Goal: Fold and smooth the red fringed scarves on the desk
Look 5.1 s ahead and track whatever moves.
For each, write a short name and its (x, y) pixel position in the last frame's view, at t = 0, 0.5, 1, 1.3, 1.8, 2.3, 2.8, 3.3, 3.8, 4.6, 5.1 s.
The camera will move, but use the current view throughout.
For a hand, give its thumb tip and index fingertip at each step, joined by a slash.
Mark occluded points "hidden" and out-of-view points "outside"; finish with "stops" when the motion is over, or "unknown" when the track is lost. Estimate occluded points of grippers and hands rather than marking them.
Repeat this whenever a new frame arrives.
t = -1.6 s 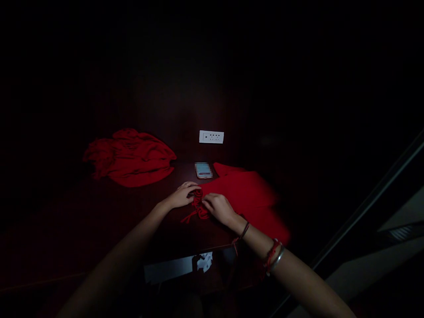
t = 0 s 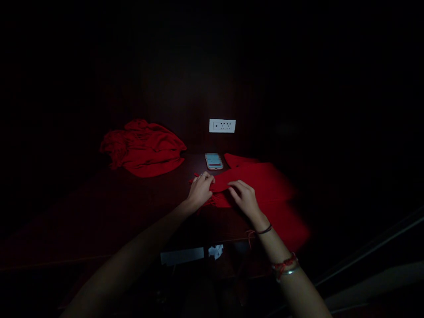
left hand: (211, 188)/(214, 183) (209, 196)/(214, 177) (208, 187)/(213, 178) (190, 173)/(194, 167) (215, 194)/(217, 177) (195, 184)/(198, 184) (208, 182)/(206, 182) (201, 177)/(201, 170) (206, 186)/(208, 182) (203, 183)/(205, 185) (205, 185)/(204, 177)
right hand: (231, 188)/(226, 186) (233, 188)/(228, 187) (235, 186)/(231, 184) (235, 186)/(231, 184) (234, 190)/(225, 185) (224, 196)/(221, 198) (222, 199)/(220, 200) (221, 199)/(216, 197) (216, 213)/(212, 201) (220, 197)/(219, 199) (217, 211)/(213, 201)

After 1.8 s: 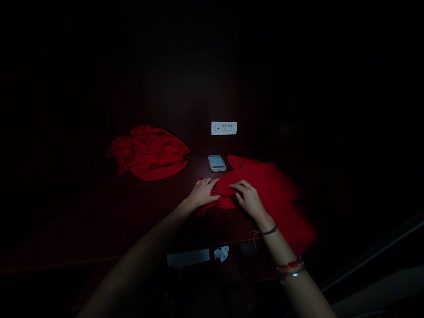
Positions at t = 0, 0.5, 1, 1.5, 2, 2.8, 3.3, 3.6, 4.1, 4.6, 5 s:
red fringed scarf: (250, 180) (250, 181) (249, 182) (249, 183) (249, 184) (249, 183) (248, 184) (248, 183) (249, 178) (263, 186) (264, 185)
left hand: (219, 196)/(220, 179) (199, 186)/(202, 185) (212, 184)/(210, 184) (205, 179)/(204, 172) (209, 187)/(211, 184) (206, 184)/(208, 187) (208, 187)/(208, 179) (205, 185)/(205, 179) (198, 167)/(202, 166) (254, 180)/(253, 172) (258, 172)/(254, 161)
right hand: (237, 191)/(228, 186) (227, 197)/(225, 199) (225, 200)/(223, 201) (224, 200)/(220, 198) (220, 214)/(215, 203) (223, 199)/(223, 200) (221, 212)/(217, 202) (221, 202)/(215, 202) (257, 162)/(253, 156) (277, 184)/(279, 168) (279, 163)/(275, 160)

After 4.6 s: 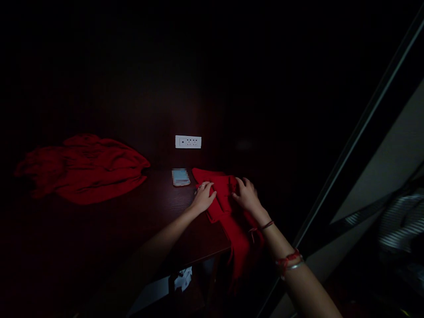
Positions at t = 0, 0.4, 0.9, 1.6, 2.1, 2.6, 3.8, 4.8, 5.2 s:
red fringed scarf: (223, 196) (224, 196) (220, 193) (219, 192) (220, 196) (219, 194) (219, 195) (220, 188) (221, 191)
left hand: (215, 191)/(215, 183) (219, 183)/(216, 173) (212, 174)/(212, 177) (209, 172)/(209, 175) (209, 177)/(207, 172) (205, 177)/(206, 175) (206, 183)/(206, 179) (196, 182)/(192, 181) (174, 181)/(178, 183)
right hand: (234, 193)/(236, 179) (236, 174)/(233, 172) (228, 168)/(226, 161) (232, 172)/(230, 167) (231, 188)/(225, 181) (246, 184)/(244, 174) (229, 198)/(226, 192) (201, 207)/(209, 194) (206, 192)/(205, 185)

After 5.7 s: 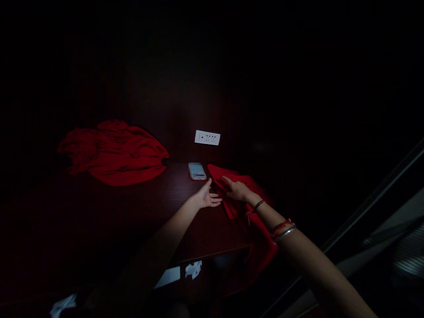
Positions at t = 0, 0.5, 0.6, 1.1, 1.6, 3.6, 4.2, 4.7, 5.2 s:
red fringed scarf: (235, 196) (236, 196) (237, 196) (244, 181) (189, 175) (156, 203) (162, 204) (158, 203) (155, 187)
left hand: (210, 178)/(212, 187) (210, 177)/(217, 183) (209, 178)/(217, 183) (187, 171)/(198, 173) (132, 159)/(150, 161) (88, 191)/(74, 166) (150, 206)/(152, 186) (111, 184)/(118, 161) (30, 190)/(39, 164)
right hand: (228, 194)/(223, 176) (226, 193)/(225, 177) (223, 199)/(224, 177) (243, 175)/(246, 158) (196, 147)/(199, 139) (187, 201)/(189, 191) (196, 193)/(200, 188) (201, 188)/(201, 183) (234, 165)/(237, 164)

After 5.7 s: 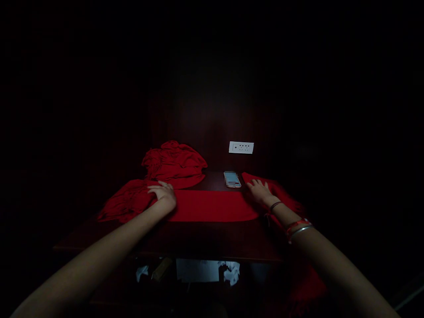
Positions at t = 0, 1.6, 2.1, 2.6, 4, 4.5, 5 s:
red fringed scarf: (195, 206) (197, 204) (196, 204) (199, 202) (195, 205) (184, 199) (188, 204)
left hand: (174, 192)/(168, 184) (198, 198)/(200, 190) unknown
right hand: (248, 192)/(246, 185) (265, 197)/(261, 188) (260, 191)/(257, 185) (274, 178)/(269, 169) (293, 176)/(291, 173) (225, 198)/(224, 198) (230, 201)/(233, 196)

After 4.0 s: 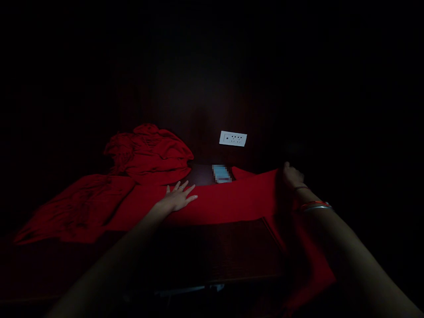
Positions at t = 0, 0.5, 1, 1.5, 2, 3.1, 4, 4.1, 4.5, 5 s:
red fringed scarf: (179, 206) (164, 208) (170, 206) (175, 200) (177, 200) (171, 200) stops
right hand: (287, 172)/(284, 169) (223, 204)/(220, 204) (222, 201)/(224, 194) (232, 186)/(232, 183) (214, 199)/(207, 198) (226, 196)/(225, 194) (222, 193)/(221, 194) (222, 193)/(222, 195) (223, 197)/(224, 191) (229, 194)/(228, 196)

